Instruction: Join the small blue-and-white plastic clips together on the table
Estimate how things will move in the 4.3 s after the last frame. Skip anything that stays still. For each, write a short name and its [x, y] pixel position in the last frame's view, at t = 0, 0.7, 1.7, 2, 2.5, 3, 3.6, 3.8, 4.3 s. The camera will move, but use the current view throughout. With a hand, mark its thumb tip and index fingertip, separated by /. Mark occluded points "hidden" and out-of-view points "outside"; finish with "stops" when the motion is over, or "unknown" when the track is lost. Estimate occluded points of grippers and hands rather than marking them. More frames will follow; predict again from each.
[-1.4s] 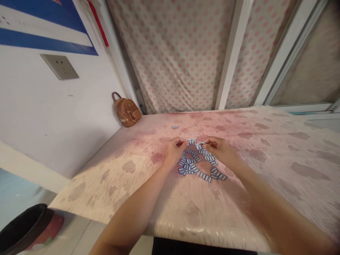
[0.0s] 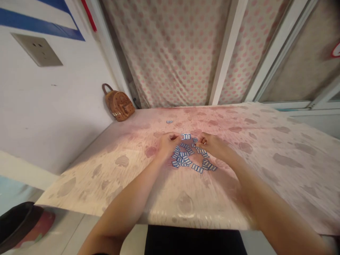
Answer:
blue-and-white plastic clip: [186, 136] [185, 137] [171, 128] [186, 138] [191, 138] stops
blue-and-white plastic clip: hidden hidden hidden hidden [170, 141] [170, 139] [186, 136] stops
left hand: [183, 138]/[183, 139] [181, 137]/[181, 138] [169, 129]/[168, 131] [182, 137]/[180, 139] [168, 138]/[167, 139] [168, 139]/[168, 138] [189, 139]/[185, 140] stops
right hand: [199, 145]/[201, 145] [206, 151]/[200, 153] [200, 143]/[195, 145] [192, 139]/[190, 140] [196, 139]/[196, 143] [197, 138]/[197, 142] [195, 139]/[194, 142] stops

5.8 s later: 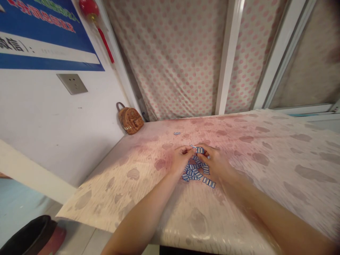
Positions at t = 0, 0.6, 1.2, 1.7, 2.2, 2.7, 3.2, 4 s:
blue-and-white plastic clip: [200, 150] [216, 156] hidden hidden hidden hidden hidden hidden
blue-and-white plastic clip: [194, 147] [187, 143] [179, 140] [180, 141] stops
left hand: [197, 149]/[196, 151] [185, 144]/[185, 146] [177, 141]/[177, 142] [177, 142]/[177, 143] stops
right hand: [200, 156]/[194, 150] [220, 150]/[218, 151] [215, 154]/[215, 153] [210, 157]/[203, 162] [207, 159]/[207, 156] [208, 158]/[208, 159] [201, 161]/[195, 165] [218, 151]/[220, 159]

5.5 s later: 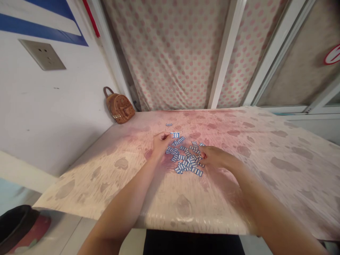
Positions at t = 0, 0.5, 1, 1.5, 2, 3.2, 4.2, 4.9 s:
blue-and-white plastic clip: [175, 135] [176, 135] [184, 139] [183, 139] [183, 139] [188, 140] stops
blue-and-white plastic clip: hidden [202, 145] [190, 143] [191, 144] [191, 144] hidden hidden hidden
left hand: [173, 136]/[173, 137] [174, 135]/[174, 137] [186, 141]/[186, 143] [189, 142]/[188, 144] [190, 143]/[189, 144] [188, 140]/[186, 141] [186, 137]/[188, 141] [185, 139]/[186, 138]
right hand: [204, 161]/[202, 159] [206, 142]/[200, 144] [195, 142]/[197, 145] [194, 141]/[196, 145] [194, 141]/[195, 145] [193, 139]/[191, 142] [193, 141]/[193, 145] [193, 141]/[193, 146]

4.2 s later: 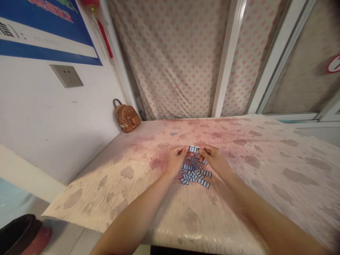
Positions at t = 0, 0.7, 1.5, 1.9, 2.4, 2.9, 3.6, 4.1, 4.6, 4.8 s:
blue-and-white plastic clip: [193, 149] [194, 150] [194, 150] [193, 150] [193, 149] [186, 144] [175, 136] stops
left hand: [191, 147]/[193, 150] [190, 148]/[191, 148] [193, 152]/[194, 146] [192, 149]/[191, 152] [191, 149]/[190, 152] [184, 144]/[182, 146] [173, 137]/[171, 137] [173, 138]/[170, 137] [173, 137]/[171, 140] [180, 148]/[178, 148]
right hand: [198, 150]/[199, 155] [198, 151]/[198, 156] [198, 150]/[200, 157] [197, 151]/[198, 154] [196, 154]/[192, 149] [197, 152]/[196, 144] [210, 151]/[207, 146] [210, 153]/[206, 147] [212, 150]/[210, 145] [214, 147]/[212, 144]

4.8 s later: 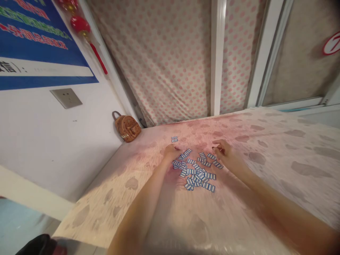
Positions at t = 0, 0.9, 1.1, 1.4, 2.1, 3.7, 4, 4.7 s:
left hand: [182, 151]/[180, 152] [198, 154]/[194, 157] [196, 153]/[193, 156] [196, 153]/[194, 156] [196, 152]/[196, 155] [195, 154]/[198, 157] [196, 153]/[197, 157] [192, 151]/[193, 154]
right hand: [214, 148]/[213, 145] [202, 151]/[202, 153] [201, 152]/[201, 154] [201, 153]/[202, 155] [202, 152]/[203, 156] [202, 152]/[204, 153] [202, 152]/[202, 154] [211, 148]/[208, 149]

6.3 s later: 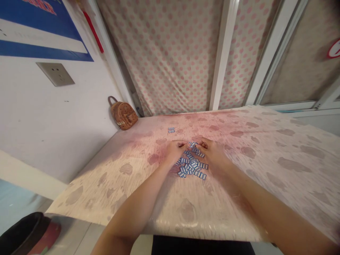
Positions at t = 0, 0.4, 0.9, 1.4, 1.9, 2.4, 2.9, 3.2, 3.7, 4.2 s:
right hand: [197, 146]/[200, 149] [196, 147]/[200, 151] [196, 148]/[197, 144] [196, 149]/[193, 144] [195, 147]/[192, 144] [198, 142]/[196, 140] [203, 135]/[204, 142] [203, 135]/[204, 142] [205, 134]/[202, 143] [206, 147]/[209, 150]

